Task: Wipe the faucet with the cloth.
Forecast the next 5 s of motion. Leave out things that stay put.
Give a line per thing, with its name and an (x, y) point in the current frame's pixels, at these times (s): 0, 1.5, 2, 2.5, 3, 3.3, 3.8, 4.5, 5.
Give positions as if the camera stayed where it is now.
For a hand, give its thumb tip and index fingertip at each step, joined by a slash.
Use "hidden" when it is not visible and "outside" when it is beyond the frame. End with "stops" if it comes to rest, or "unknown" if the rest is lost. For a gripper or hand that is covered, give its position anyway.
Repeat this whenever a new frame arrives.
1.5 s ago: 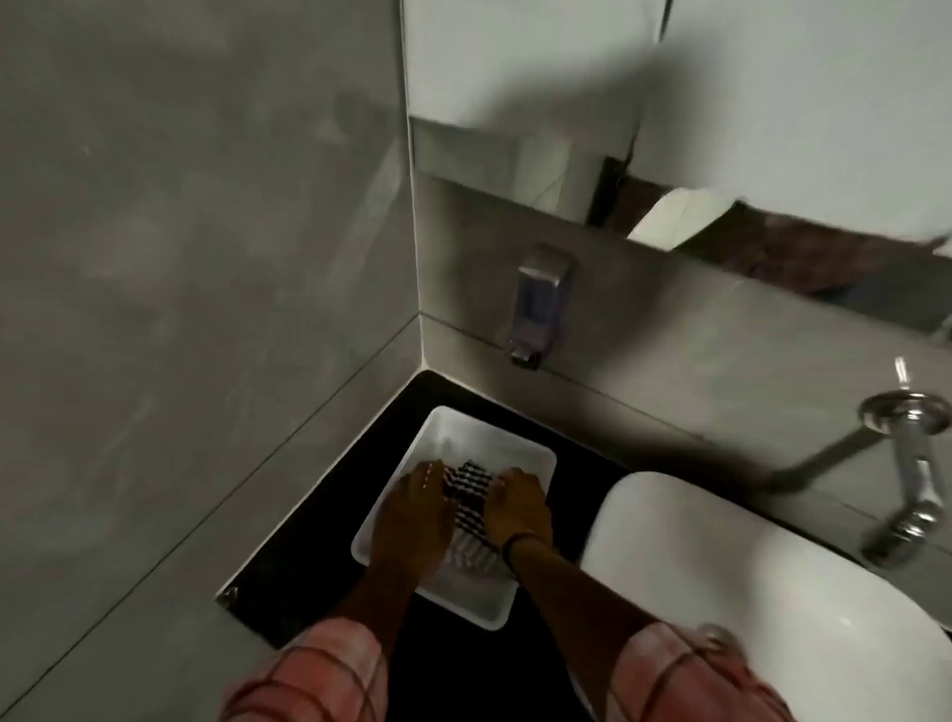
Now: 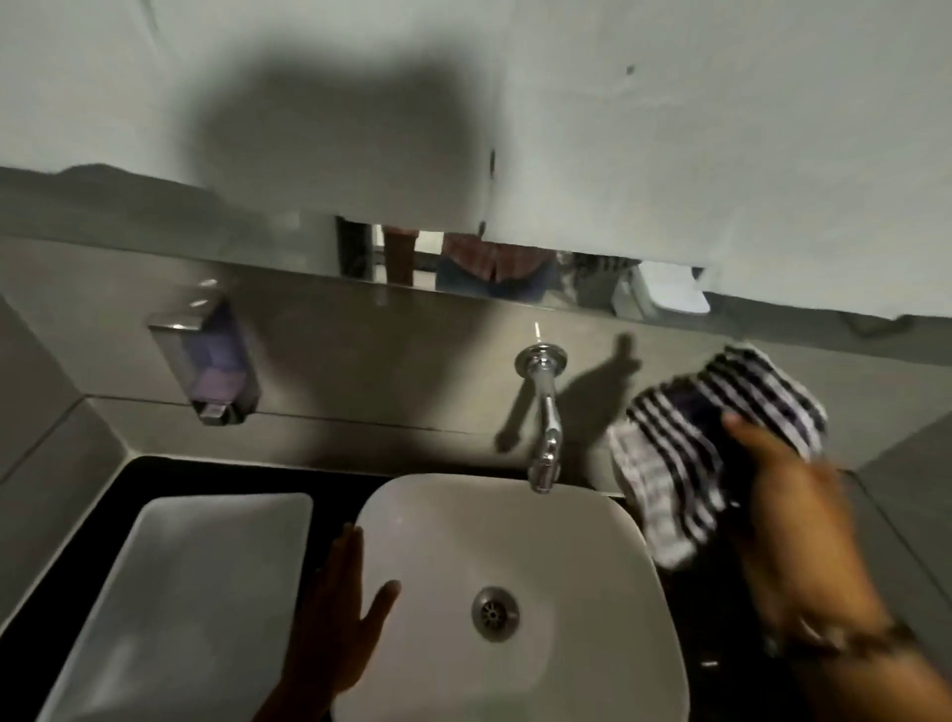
black and white checkered cloth: (711, 444) (536, 389) (539, 392) (533, 397) (534, 358) (531, 388) (528, 382) (542, 405) (550, 415)
right hand: (720, 416)/(709, 394) (530, 372)/(515, 391) (537, 374)/(527, 385) (536, 379)/(504, 393) (524, 367)/(542, 382) (542, 365)/(516, 387) (524, 365)/(522, 384) (532, 413)/(543, 429) (544, 420)/(547, 434)

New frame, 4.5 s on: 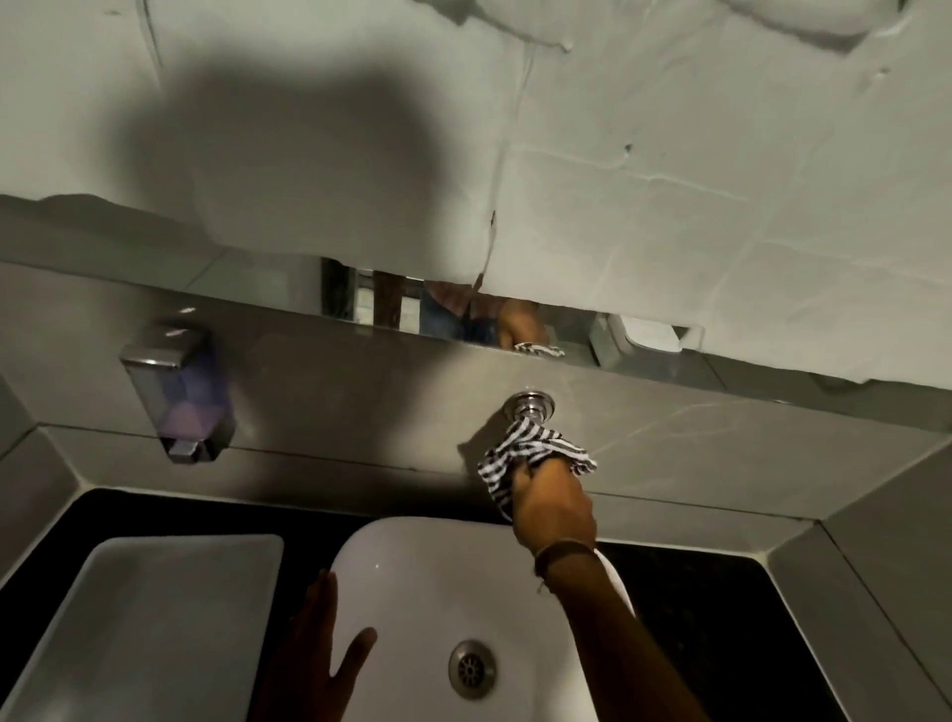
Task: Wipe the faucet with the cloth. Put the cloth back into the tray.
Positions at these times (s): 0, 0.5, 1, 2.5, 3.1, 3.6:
black and white checkered cloth: (528, 454) (536, 465) (531, 522) outside (135, 661) (167, 653)
left hand: (365, 632)/(311, 575) (366, 627)/(319, 574) (363, 636)/(324, 575) outside/(232, 720) (85, 672)/(96, 614) (121, 683)/(134, 608)
right hand: (519, 462)/(528, 478) (531, 470)/(532, 484) (514, 526)/(499, 520) (325, 621)/(306, 604) (193, 639)/(210, 597) (199, 643)/(207, 637)

